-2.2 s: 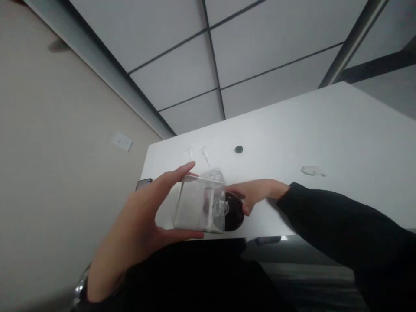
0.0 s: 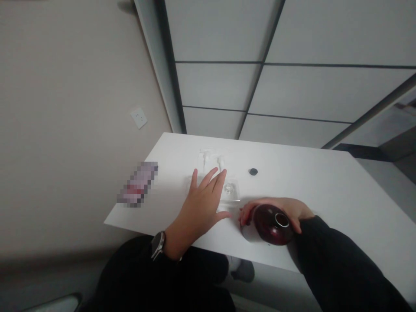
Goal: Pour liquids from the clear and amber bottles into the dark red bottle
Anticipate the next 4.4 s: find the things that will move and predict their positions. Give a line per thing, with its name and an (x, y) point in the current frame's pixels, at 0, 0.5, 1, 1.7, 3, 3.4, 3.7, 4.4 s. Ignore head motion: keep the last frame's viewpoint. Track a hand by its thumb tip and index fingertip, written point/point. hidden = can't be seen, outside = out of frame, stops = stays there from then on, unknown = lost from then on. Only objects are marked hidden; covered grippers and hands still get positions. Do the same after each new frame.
clear square bottle: (229, 192) (229, 194) (231, 203) (229, 205) (212, 197) stops
dark red bottle: (270, 224) (270, 223) (266, 222) (260, 220) (242, 215) stops
left hand: (229, 213)/(228, 176) (232, 207)/(228, 182) (231, 218)/(231, 180) (231, 225)/(224, 186) (224, 226)/(218, 190) (226, 228)/(225, 196) (226, 229)/(227, 195) (230, 228)/(225, 199)

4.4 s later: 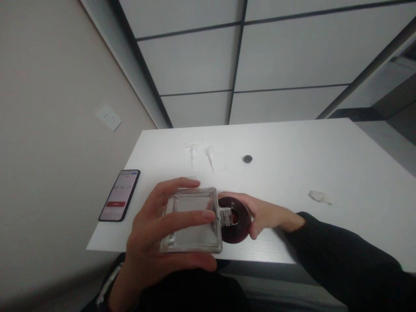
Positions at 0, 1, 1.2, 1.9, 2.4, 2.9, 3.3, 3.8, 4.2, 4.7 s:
clear square bottle: (192, 220) (189, 220) (189, 220) (189, 221) (190, 222) (194, 221) (197, 220) (200, 220) (203, 220) (211, 223)
left hand: (217, 263)/(208, 217) (216, 258)/(210, 214) (216, 259)/(211, 214) (217, 260)/(215, 216) (218, 263)/(219, 220) (219, 262)/(225, 218) (223, 264)/(227, 218) (226, 260)/(232, 222) (227, 259)/(234, 221) (230, 248)/(244, 223)

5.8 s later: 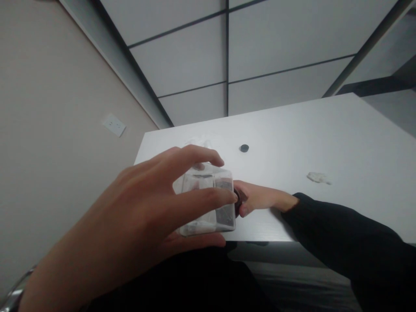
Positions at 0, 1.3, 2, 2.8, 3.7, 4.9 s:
clear square bottle: (207, 202) (224, 203) (239, 199) (244, 194) (176, 174) (201, 181)
dark red bottle: (239, 201) (238, 199) (241, 196) (241, 194) (224, 204) (242, 206)
left hand: (215, 214)/(236, 201) (221, 215)/(241, 201) (218, 207)/(245, 204) (228, 201)/(250, 202) (182, 191)/(169, 136) (200, 193)/(199, 171)
right hand: (233, 223)/(205, 194) (235, 222)/(204, 196) (230, 222)/(211, 198) (229, 220)/(214, 202) (239, 219)/(206, 198) (272, 231)/(222, 199)

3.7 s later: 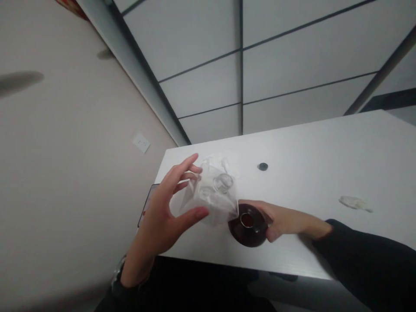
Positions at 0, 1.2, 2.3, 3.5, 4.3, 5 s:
clear square bottle: hidden hidden (213, 200) (224, 232) (257, 240) (257, 240)
clear square bottle: (210, 195) (222, 198) (232, 204) stops
dark red bottle: (248, 225) (268, 229) (289, 217) (303, 241) (297, 250) (299, 247)
left hand: (213, 210)/(199, 158) (220, 211)/(219, 188) (217, 212)/(211, 178) (225, 250)/(219, 218) (260, 262)/(247, 226) (261, 261)/(248, 225)
right hand: (267, 244)/(228, 217) (306, 262)/(245, 219) (282, 237)/(281, 199) (286, 256)/(297, 217) (301, 255)/(297, 226) (309, 248)/(290, 222)

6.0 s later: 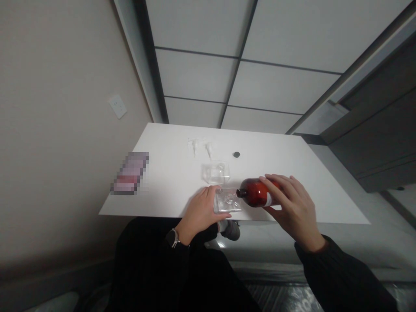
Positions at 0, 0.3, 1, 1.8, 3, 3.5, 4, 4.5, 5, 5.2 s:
dark red bottle: (261, 192) (261, 192) (262, 192) (264, 191) (268, 189) (268, 189) (270, 187) (268, 188) stops
right hand: (264, 195)/(260, 176) (264, 195)/(261, 175) (266, 194)/(261, 176) (269, 192)/(263, 177) (275, 189)/(266, 173) (275, 189)/(267, 172) (277, 188)/(268, 173) (274, 189)/(266, 172) (265, 191)/(264, 172) (256, 196)/(266, 173)

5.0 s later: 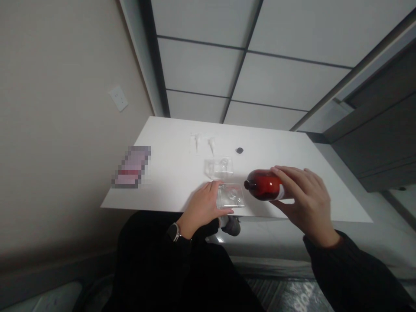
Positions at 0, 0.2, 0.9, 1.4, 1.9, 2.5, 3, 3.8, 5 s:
clear square bottle: (231, 196) (228, 196) (196, 174) (205, 164) hidden hidden hidden hidden hidden
clear square bottle: (218, 168) (218, 168) (218, 168) (220, 169) (226, 184) stops
dark red bottle: (269, 185) (271, 184) (272, 182) (273, 182) (268, 180) (263, 178) (263, 177) (263, 176) (265, 174)
left hand: (230, 210)/(226, 186) (226, 211)/(224, 185) (195, 184)/(195, 160) (211, 177)/(212, 143) (222, 196)/(224, 159) (223, 196)/(227, 163) (223, 196)/(226, 164) (223, 197)/(226, 164) (222, 197)/(226, 154)
right hand: (270, 187)/(271, 168) (260, 191)/(272, 168) (259, 186)/(274, 173) (259, 186)/(274, 173) (258, 186)/(273, 168) (265, 180)/(262, 162) (268, 180)/(260, 163) (268, 178)/(261, 164) (270, 176)/(264, 158)

